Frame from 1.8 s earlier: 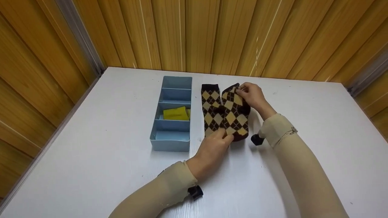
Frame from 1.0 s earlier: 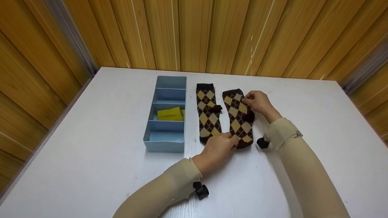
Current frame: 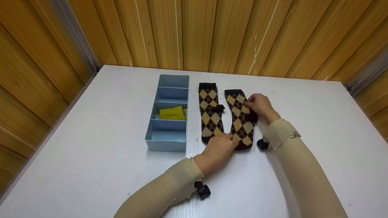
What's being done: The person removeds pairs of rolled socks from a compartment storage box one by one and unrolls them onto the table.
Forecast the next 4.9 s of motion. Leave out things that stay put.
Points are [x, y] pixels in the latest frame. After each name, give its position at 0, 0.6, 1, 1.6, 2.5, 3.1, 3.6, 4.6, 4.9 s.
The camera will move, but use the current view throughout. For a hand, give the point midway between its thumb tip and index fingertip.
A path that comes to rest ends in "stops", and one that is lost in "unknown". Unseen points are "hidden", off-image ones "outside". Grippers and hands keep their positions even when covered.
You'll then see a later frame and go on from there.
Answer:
brown argyle sock: [241, 119] [244, 121] [241, 128] stops
left hand: [236, 146] [235, 143] [225, 142] [222, 142] [209, 135] [184, 136] [167, 136] [158, 138] [158, 138]
right hand: [250, 105] [251, 104] [250, 102] [243, 107] [225, 109] [211, 112] [199, 106] [184, 116] [183, 117]

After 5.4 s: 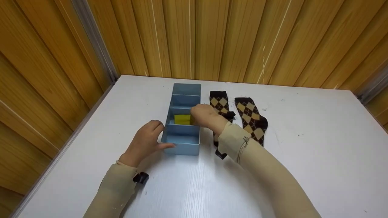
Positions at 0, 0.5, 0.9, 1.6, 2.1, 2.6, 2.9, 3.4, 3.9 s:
right hand: [197, 122] [197, 123] [196, 121] [195, 119] [198, 122] [195, 120] [195, 118] [193, 118] [193, 112]

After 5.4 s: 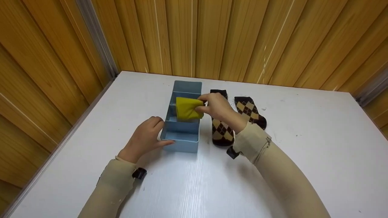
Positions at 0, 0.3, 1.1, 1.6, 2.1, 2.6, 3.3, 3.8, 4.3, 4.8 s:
yellow-green sock: [189, 108] [192, 109] [203, 112] [212, 118] [222, 126] [239, 133] [253, 140] [274, 151] [281, 156] [282, 154]
left hand: [172, 137] [172, 138] [172, 138] [172, 138] [172, 138] [177, 138] [211, 148] [234, 158] [256, 164] [274, 159]
right hand: [199, 109] [203, 110] [214, 113] [222, 120] [233, 126] [249, 134] [265, 141] [285, 152] [294, 158] [289, 153]

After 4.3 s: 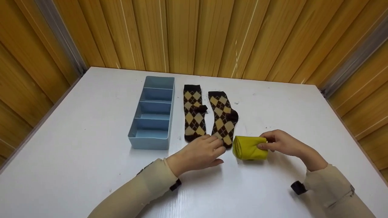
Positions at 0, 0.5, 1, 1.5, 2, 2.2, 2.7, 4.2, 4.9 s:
yellow-green sock: [250, 148] [250, 146] [249, 146] [251, 144] [248, 141] [248, 139] [246, 134] stops
left hand: [224, 157] [243, 152] [241, 147] [245, 144] [242, 145] [242, 147] [239, 151] [236, 153] [235, 153]
right hand: [262, 150] [257, 145] [256, 142] [260, 149] [260, 138] [259, 133] [256, 123] [252, 126] [252, 132]

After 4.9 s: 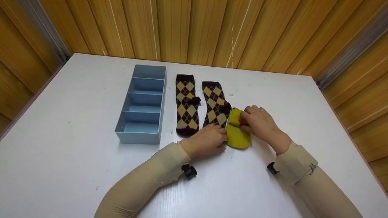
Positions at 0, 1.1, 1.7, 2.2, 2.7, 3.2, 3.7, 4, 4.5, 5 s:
yellow-green sock: [238, 128] [239, 123] [239, 122] [239, 122] [239, 122] [239, 122] [240, 122] [240, 120] stops
right hand: [246, 125] [249, 103] [249, 100] [247, 101] [247, 99] [246, 108] [248, 102] [249, 92] [248, 89] [246, 93]

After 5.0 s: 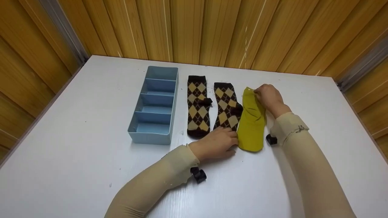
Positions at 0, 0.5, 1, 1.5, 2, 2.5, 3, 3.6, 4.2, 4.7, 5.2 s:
yellow-green sock: [252, 121] [253, 120] [253, 120] [253, 120] [252, 119] [253, 118] [253, 117] [255, 112] [269, 113] [280, 122] [278, 126]
left hand: [240, 150] [240, 151] [241, 150] [245, 145] [247, 146] [246, 145] [247, 144] [249, 139] [264, 145] [274, 152] [272, 154]
right hand: [259, 94] [263, 93] [268, 98] [267, 98] [264, 94] [262, 95] [265, 91] [270, 86] [283, 85] [293, 94] [289, 101]

